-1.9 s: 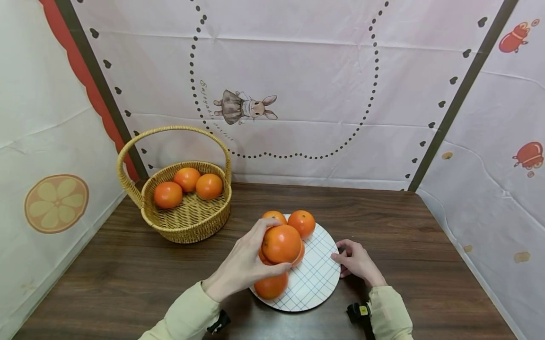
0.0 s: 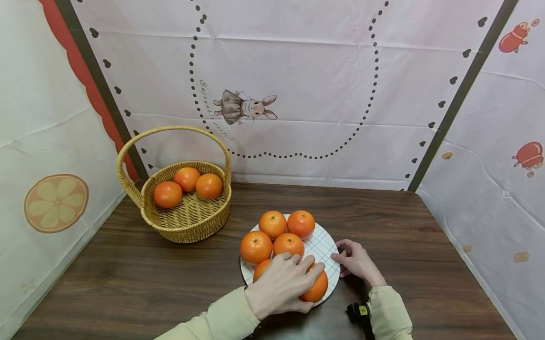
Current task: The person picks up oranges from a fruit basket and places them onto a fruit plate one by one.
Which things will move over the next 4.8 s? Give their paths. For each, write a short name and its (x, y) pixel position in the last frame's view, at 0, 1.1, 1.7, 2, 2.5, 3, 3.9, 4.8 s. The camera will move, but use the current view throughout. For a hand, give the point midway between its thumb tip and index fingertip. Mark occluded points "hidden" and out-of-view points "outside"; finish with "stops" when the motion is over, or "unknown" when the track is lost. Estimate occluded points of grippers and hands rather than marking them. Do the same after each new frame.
left hand: (303, 282) (301, 283) (302, 280) (303, 279) (303, 280) (303, 278) (228, 194) (204, 183)

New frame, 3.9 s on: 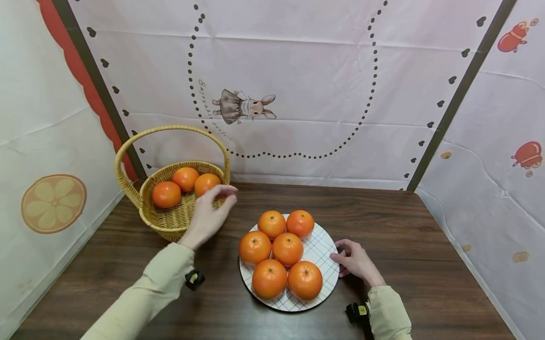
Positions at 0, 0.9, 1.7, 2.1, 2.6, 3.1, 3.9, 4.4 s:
yellowish orange: (207, 186) (209, 186) (207, 187) (209, 202) (209, 203) (204, 200) (207, 187) (225, 192)
left hand: (227, 194) (203, 183) (204, 187) (204, 194) (203, 196) (200, 192) (199, 175) (220, 185)

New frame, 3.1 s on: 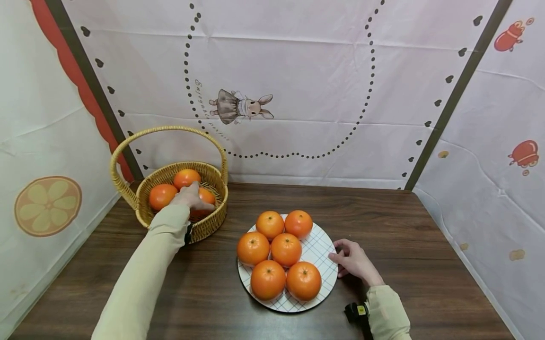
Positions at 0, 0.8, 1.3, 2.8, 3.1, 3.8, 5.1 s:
yellowish orange: (202, 201) (204, 187) (223, 193) (270, 207) (277, 209) (290, 215) (313, 233)
left hand: (197, 193) (196, 176) (218, 185) (265, 198) (273, 200) (285, 210) (308, 231)

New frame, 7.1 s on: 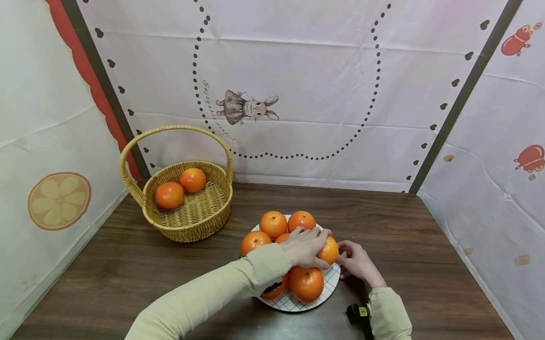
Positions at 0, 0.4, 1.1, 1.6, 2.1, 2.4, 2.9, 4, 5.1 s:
left hand: (317, 247) (318, 251) (319, 250) (320, 247) (285, 220) (239, 203) (193, 189) (169, 190) (170, 192)

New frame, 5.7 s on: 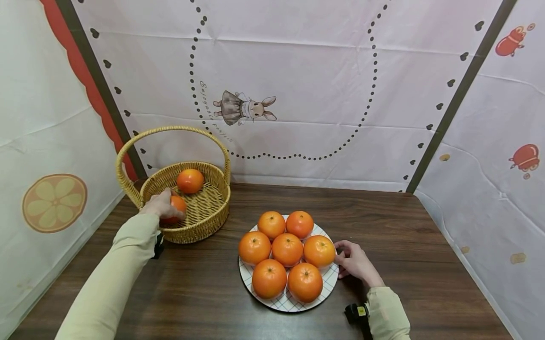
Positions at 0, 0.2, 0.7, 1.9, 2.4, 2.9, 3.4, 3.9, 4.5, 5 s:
deep-colored orange: (173, 209) (173, 210) (177, 202) (189, 194) (206, 196) (225, 203) (244, 207) (258, 208) (274, 213) (283, 217)
left hand: (170, 206) (171, 207) (174, 199) (184, 191) (200, 193) (220, 200) (239, 204) (253, 204) (267, 208) (277, 210)

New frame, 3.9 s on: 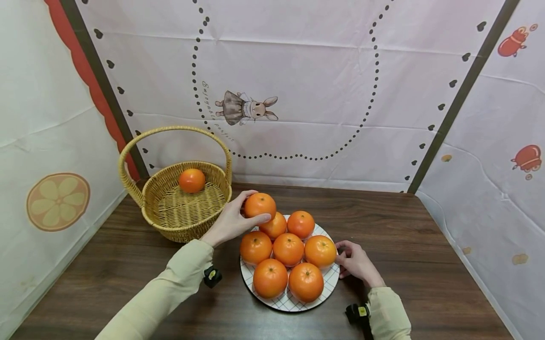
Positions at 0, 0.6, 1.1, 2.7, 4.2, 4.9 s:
deep-colored orange: (260, 208) (275, 213) (285, 216) (290, 218) stops
left hand: (254, 204) (268, 207) (278, 210) (283, 212) (257, 196) (208, 175)

